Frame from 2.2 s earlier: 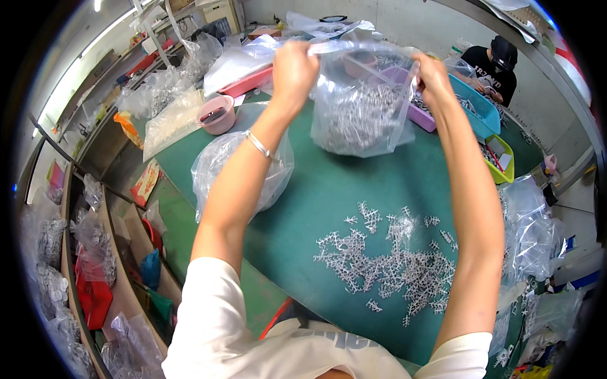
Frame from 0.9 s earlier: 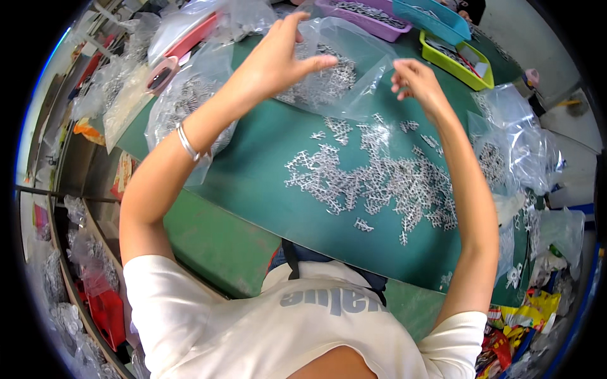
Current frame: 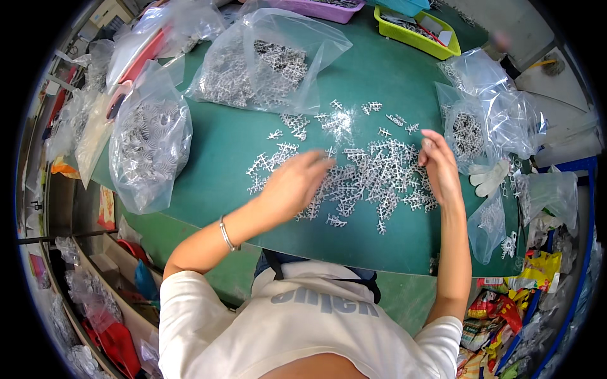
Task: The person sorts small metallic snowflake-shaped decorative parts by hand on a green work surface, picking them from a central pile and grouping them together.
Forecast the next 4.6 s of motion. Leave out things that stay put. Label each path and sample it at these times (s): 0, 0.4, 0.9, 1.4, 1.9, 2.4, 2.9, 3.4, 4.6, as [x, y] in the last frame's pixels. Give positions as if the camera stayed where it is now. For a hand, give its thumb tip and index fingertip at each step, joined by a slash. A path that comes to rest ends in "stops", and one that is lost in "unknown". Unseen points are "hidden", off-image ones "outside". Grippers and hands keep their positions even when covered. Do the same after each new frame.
small bunch of silver snowflake parts: hidden [398, 124] [378, 175] [373, 191] [422, 228] [462, 197] [441, 218] stops
left hand: [319, 174]/[328, 157] [322, 167]/[328, 154] [369, 176]/[373, 162] [358, 191]/[369, 182] [350, 192]/[362, 182] [332, 175]/[339, 169] [347, 185]/[354, 174] [399, 209]/[403, 198] [406, 185]/[399, 186]
right hand: [418, 147]/[417, 137] [404, 126]/[407, 130] [382, 180]/[384, 169] [379, 202]/[384, 193] [408, 213]/[404, 217] [451, 194]/[455, 193] [433, 215]/[442, 211] [452, 214]/[454, 196] [436, 212]/[438, 204]

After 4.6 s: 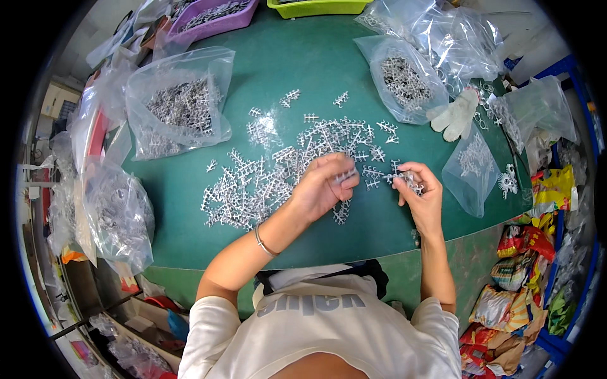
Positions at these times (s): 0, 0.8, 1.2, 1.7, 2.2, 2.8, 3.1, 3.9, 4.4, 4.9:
handful of silver snowflake parts: [344, 175] [340, 182] [338, 185] [320, 181] [321, 191] [328, 209] [317, 210] [258, 171] [247, 173] [238, 170]
small bunch of silver snowflake parts: [411, 181] [414, 142] [405, 127] [403, 132] [401, 139] hidden hidden hidden hidden hidden
small bunch of silver snowflake parts: hidden hidden hidden hidden hidden hidden hidden hidden [303, 97] [351, 100]
left hand: [344, 166]/[336, 171] [370, 175]/[371, 166] [343, 178]/[361, 167] [328, 162]/[341, 154] [330, 171]/[343, 164] [326, 172]/[353, 176] [312, 180]/[329, 186] [258, 148]/[269, 141] [248, 154]/[257, 147] [231, 155]/[241, 142]
right hand: [398, 179]/[398, 169] [404, 140]/[400, 128] [391, 126]/[393, 125] [365, 123]/[366, 120] [380, 139]/[381, 132] [333, 212]/[320, 190] [363, 142]/[360, 134] [341, 104]/[340, 92] [309, 97]/[316, 94] [349, 104]/[356, 89]

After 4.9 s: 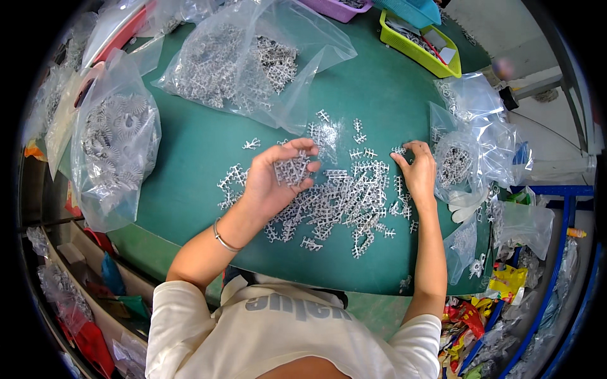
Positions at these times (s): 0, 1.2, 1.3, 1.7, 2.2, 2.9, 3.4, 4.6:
handful of silver snowflake parts: [292, 170] [296, 179] [296, 179] [292, 175] [294, 177] [294, 177] [294, 179] [317, 204]
small bunch of silver snowflake parts: [400, 151] hidden hidden [396, 178] [383, 177] [394, 172] hidden [403, 210]
left hand: [294, 151]/[308, 143] [313, 159]/[321, 150] [312, 157]/[321, 148] [309, 152]/[316, 144] [310, 153]/[318, 146] [311, 152]/[319, 147] [314, 156]/[321, 150] [324, 182]/[342, 185]
right hand: [398, 153]/[408, 144] [375, 170]/[378, 161] [373, 167]/[375, 162] [402, 160]/[395, 153] [359, 171]/[363, 167] [407, 173]/[406, 173] [428, 184]/[428, 196] [388, 201]/[393, 200]

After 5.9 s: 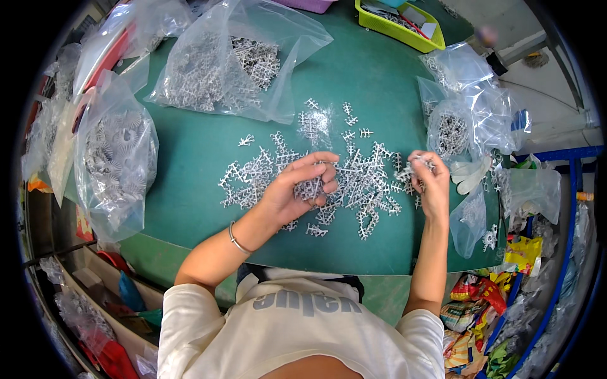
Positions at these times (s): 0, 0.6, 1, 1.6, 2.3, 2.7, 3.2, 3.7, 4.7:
handful of silver snowflake parts: [310, 189] [309, 186] [308, 184] [320, 182] [307, 109] hidden hidden hidden hidden
small bunch of silver snowflake parts: [422, 169] [408, 152] [416, 163] [379, 163] hidden hidden hidden hidden hidden
right hand: [415, 162]/[417, 160] [392, 149]/[399, 148] [407, 142]/[403, 140] [370, 149]/[369, 137] [354, 172]/[354, 165] [373, 157]/[372, 154] [319, 130]/[325, 115] [355, 141]/[348, 129] [334, 152]/[326, 155]

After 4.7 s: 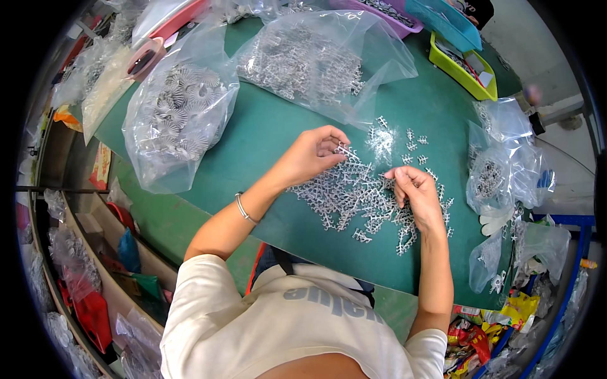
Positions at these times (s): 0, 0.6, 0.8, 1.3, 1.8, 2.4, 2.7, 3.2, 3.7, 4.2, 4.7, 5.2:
small bunch of silver snowflake parts: hidden hidden hidden hidden hidden [425, 206] [442, 217] [445, 225] [456, 242] [457, 247] [467, 261] [447, 254]
few silver snowflake parts: [340, 150] [331, 176] [328, 186] [278, 171] hidden hidden hidden hidden [308, 146] hidden hidden hidden
left hand: [344, 159]/[346, 146] [329, 189]/[337, 175] [324, 187]/[335, 179] [295, 173]/[300, 162] [327, 179]/[327, 170] [321, 178]/[324, 171] [317, 176]/[320, 173] [323, 170]/[325, 169] [320, 142]/[324, 140] [329, 178]/[333, 163] [327, 178]/[330, 165] [363, 232]/[373, 216]
right hand: [397, 170]/[387, 171] [398, 206]/[399, 190] [374, 205]/[373, 193] [374, 202]/[378, 193] [377, 204]/[384, 198] [416, 203]/[421, 188] [434, 212]/[439, 204] [449, 226]/[447, 210] [448, 231]/[453, 225] [454, 236]/[450, 240] [461, 248]/[462, 247] [441, 248]/[447, 250]

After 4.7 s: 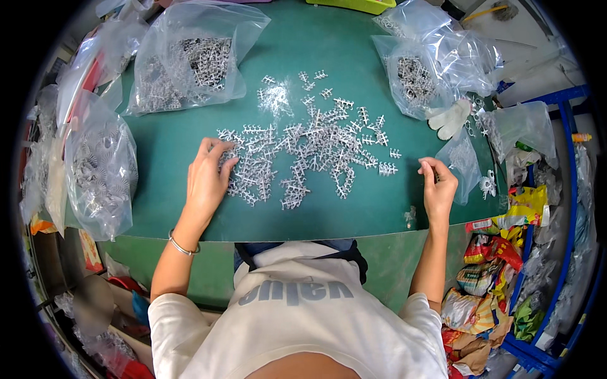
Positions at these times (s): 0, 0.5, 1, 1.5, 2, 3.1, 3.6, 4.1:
small bunch of silver snowflake parts: [433, 173] [407, 175] [378, 201] [383, 208] [397, 188] [398, 150] [387, 138] [403, 143]
few silver snowflake parts: hidden hidden [318, 190] [318, 195] [286, 171] hidden hidden hidden
left hand: [234, 159]/[230, 146] [291, 192]/[291, 172] [340, 190]/[338, 185] [342, 196]/[341, 201] [302, 166]/[300, 158] [277, 145]/[274, 144] [283, 146]/[281, 139] [311, 140]/[310, 132]
right hand: [420, 163]/[420, 162] [396, 173]/[404, 172] [358, 190]/[356, 186] [363, 195]/[360, 197] [403, 180]/[396, 177] [386, 141]/[387, 133] [372, 139]/[370, 128] [384, 139]/[387, 140]

